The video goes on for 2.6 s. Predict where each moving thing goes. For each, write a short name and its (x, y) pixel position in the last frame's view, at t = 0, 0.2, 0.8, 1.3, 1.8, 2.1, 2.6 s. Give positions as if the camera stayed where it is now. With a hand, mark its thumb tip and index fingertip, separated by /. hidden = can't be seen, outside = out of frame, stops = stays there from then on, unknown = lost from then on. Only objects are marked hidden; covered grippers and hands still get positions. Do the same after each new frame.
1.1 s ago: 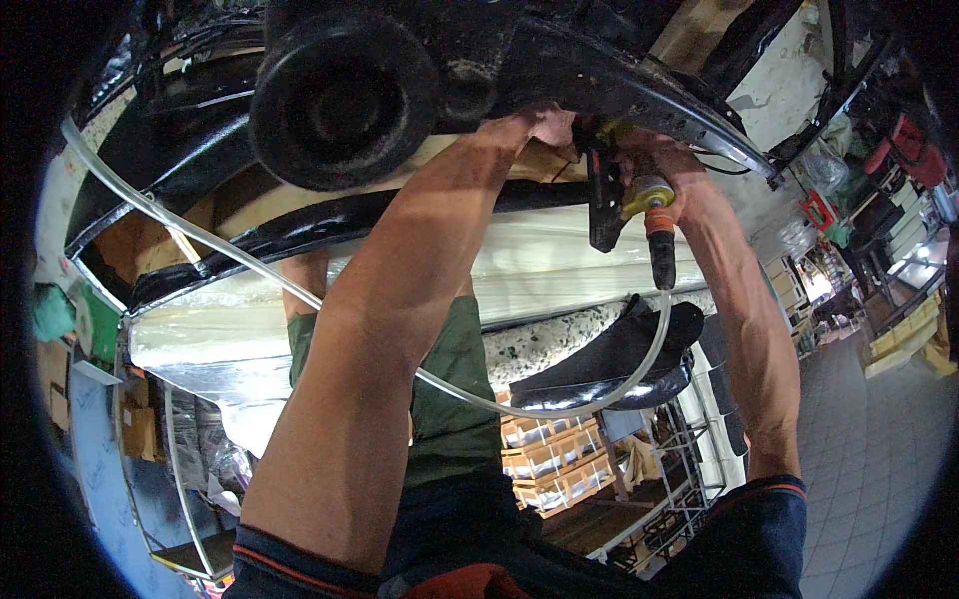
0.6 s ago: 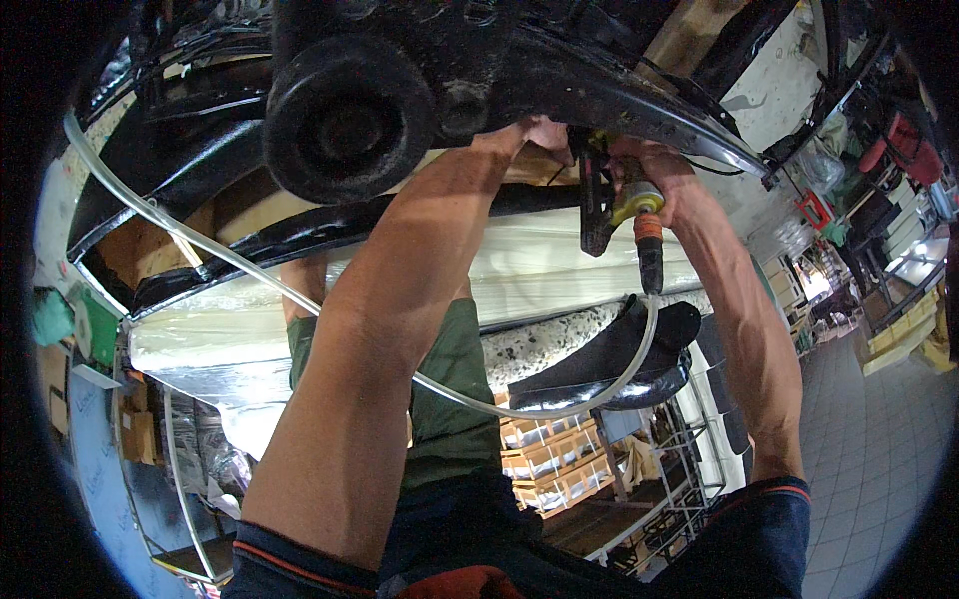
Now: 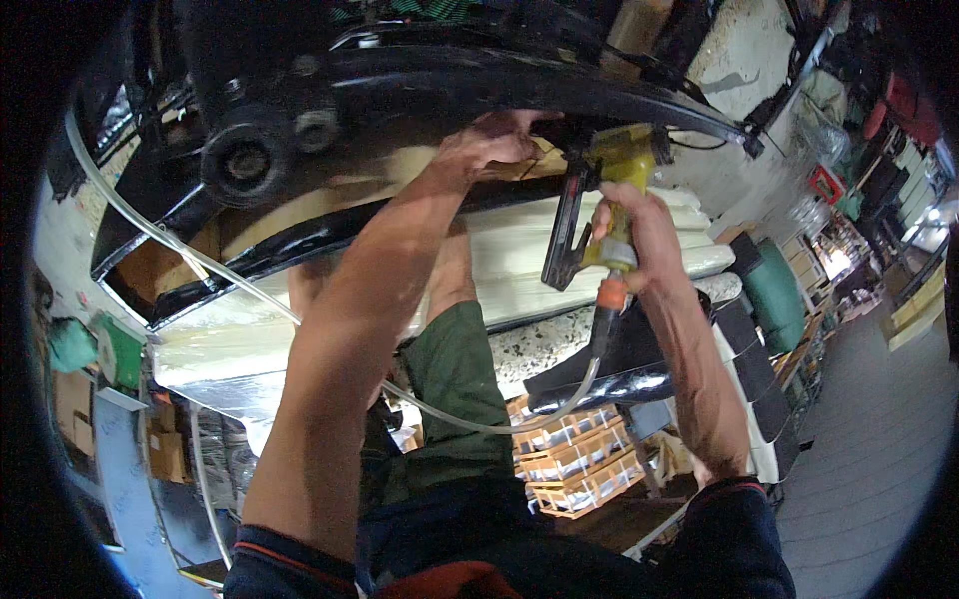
yellow pneumatic staple gun: (611, 192) (653, 272) (596, 340) (571, 360) (551, 357) stops
left hand: (538, 147)/(551, 114) (518, 139)/(518, 123) (463, 120)/(479, 94) (459, 84)/(450, 73) (500, 48)/(508, 44) (521, 61)/(538, 66) (524, 64)/(531, 68)
right hand: (608, 186)/(603, 194) (641, 276)/(632, 274) (580, 332)/(592, 338) (562, 353)/(579, 364) (561, 343)/(574, 348) (599, 204)/(618, 195) (593, 125)/(612, 110)

